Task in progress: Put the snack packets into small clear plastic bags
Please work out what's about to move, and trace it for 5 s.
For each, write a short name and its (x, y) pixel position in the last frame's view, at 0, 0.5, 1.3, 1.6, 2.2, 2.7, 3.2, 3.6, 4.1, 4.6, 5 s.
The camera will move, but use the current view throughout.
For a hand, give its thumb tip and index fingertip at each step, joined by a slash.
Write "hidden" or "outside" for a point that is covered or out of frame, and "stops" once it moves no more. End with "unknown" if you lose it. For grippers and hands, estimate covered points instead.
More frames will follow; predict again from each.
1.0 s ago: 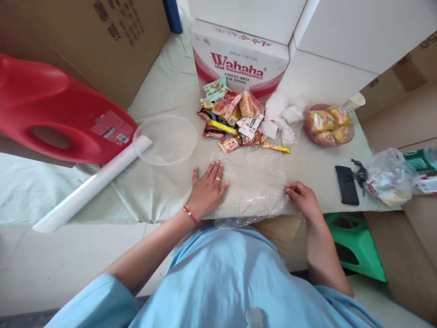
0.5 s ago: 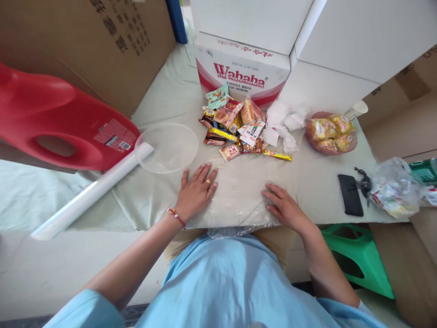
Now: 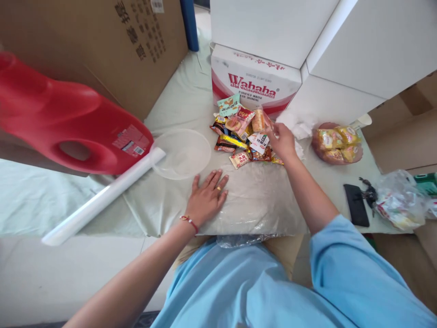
orange snack packet: (260, 121) (262, 165) (254, 199) (258, 198) (258, 198) (260, 198) (259, 197) (260, 198) (254, 197) stops
clear plastic sheet: (256, 202) (256, 202) (256, 202) (254, 203) (255, 196) (254, 185) (249, 187) (251, 187) (255, 196) (259, 198) (265, 195)
left hand: (226, 191)/(228, 177) (226, 191)/(229, 177) (226, 191)/(229, 177) (214, 212)/(225, 196) (224, 194)/(221, 198) (248, 205)/(259, 201) (254, 199)/(259, 195) (254, 198)/(254, 197) (215, 176)/(215, 174) (231, 198)/(230, 194) (256, 202)/(261, 197)
right hand: (267, 131)/(269, 127) (267, 172)/(268, 165) (256, 205)/(252, 190) (281, 237)/(278, 212) (287, 194)/(282, 196) (264, 166)/(259, 167) (253, 170)/(252, 166) (258, 184)/(257, 185) (255, 209)/(251, 215) (264, 214)/(252, 202) (260, 216)/(248, 207)

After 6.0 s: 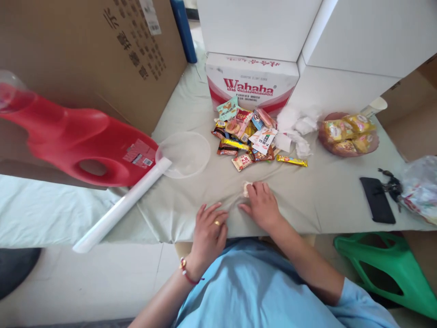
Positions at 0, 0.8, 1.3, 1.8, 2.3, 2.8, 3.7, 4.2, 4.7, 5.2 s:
orange snack packet: (249, 190) (295, 180) (359, 140) (355, 141) stops
clear plastic sheet: (249, 190) (296, 180) (359, 140) (355, 141) stops
crumpled clear plastic bag: (301, 147) (301, 147) (301, 147) (301, 147) (282, 163) (263, 203) (267, 208) (261, 193) (287, 157) (311, 123)
clear plastic sheet: (283, 142) (283, 142) (283, 142) (283, 142) (287, 144) (264, 178) (263, 169) (263, 169) (267, 169) (262, 171)
left hand: (223, 222)/(232, 218) (263, 210)/(266, 200) (199, 206)/(200, 203) (199, 207)/(202, 204) (228, 204)/(234, 206) (259, 185)/(255, 185) (261, 206)/(264, 193) (256, 187)/(254, 182) (257, 188)/(264, 178) (261, 187)/(258, 174)
right hand: (242, 201)/(246, 191) (306, 182)/(304, 172) (368, 137)/(367, 137) (303, 126)/(303, 125) (294, 151)/(296, 149) (277, 182)/(277, 184) (275, 178)/(277, 169) (277, 183)/(269, 174) unknown

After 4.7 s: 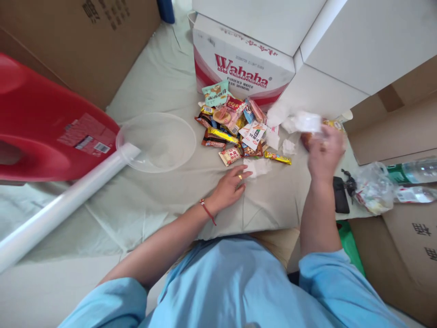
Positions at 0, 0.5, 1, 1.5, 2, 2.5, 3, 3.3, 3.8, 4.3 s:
crumpled clear plastic bag: (278, 155) (301, 125) stops
clear plastic sheet: (257, 167) (250, 169) (253, 178) (254, 180) (247, 182) (249, 191) (246, 201) (249, 190) (244, 186) (253, 185)
left hand: (245, 185)/(252, 176) (249, 185)/(247, 172) (238, 174)/(235, 175) (241, 173)/(232, 172) (237, 173)/(232, 169) (239, 170)/(235, 167) (232, 180)/(232, 178) (233, 161)/(227, 161) (228, 162)/(223, 157) (245, 219)/(252, 219)

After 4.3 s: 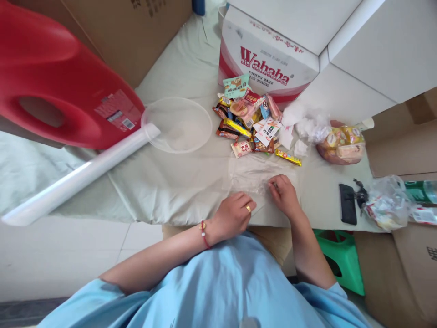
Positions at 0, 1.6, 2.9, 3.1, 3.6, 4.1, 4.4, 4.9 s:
clear plastic sheet: (259, 178) (249, 196) (262, 190) (252, 192) (256, 192) stops
pink snack packet: (246, 107) (246, 107) (246, 107) (246, 107) (246, 107) (287, 153) (260, 184) (270, 158)
right hand: (268, 185)/(266, 185) (272, 197)/(272, 179) (281, 182)/(277, 170) (272, 187)/(269, 176) (263, 121)/(252, 110) (296, 144)/(298, 154) (269, 171)/(269, 182) unknown

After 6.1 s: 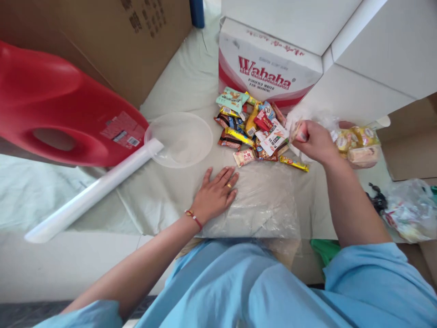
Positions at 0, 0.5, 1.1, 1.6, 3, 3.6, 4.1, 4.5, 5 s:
clear plastic sheet: (263, 202) (263, 202) (263, 202) (263, 202) (260, 190) (259, 185) (258, 185) (258, 186) (251, 187)
pink snack packet: (300, 132) (254, 191) (264, 188) (254, 194) (251, 190) (258, 189) (256, 188) (256, 189) (249, 188)
right hand: (291, 143)/(296, 140) (257, 200)/(248, 181) (267, 196)/(261, 181) (262, 206)/(256, 185) (253, 198)/(244, 193) (266, 167)/(268, 160) (257, 168)/(258, 167) (258, 175)/(253, 175) (250, 194)/(240, 188)

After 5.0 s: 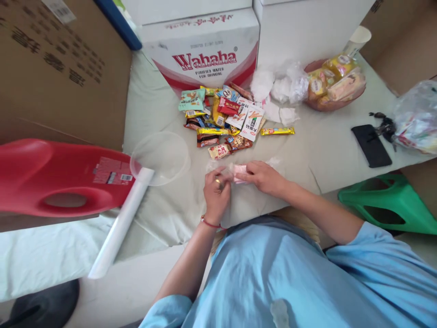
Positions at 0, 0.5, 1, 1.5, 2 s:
clear plastic sheet: (240, 172) (239, 174) (249, 172) (253, 171) (241, 168)
left hand: (225, 180)/(226, 176) (203, 171)/(207, 174) (232, 167)/(231, 166) (254, 190)/(255, 170) (254, 191)/(256, 174)
right hand: (244, 179)/(234, 177) (245, 181)/(234, 181) (250, 182)/(235, 181) (268, 168)/(270, 162) (249, 161)/(249, 162)

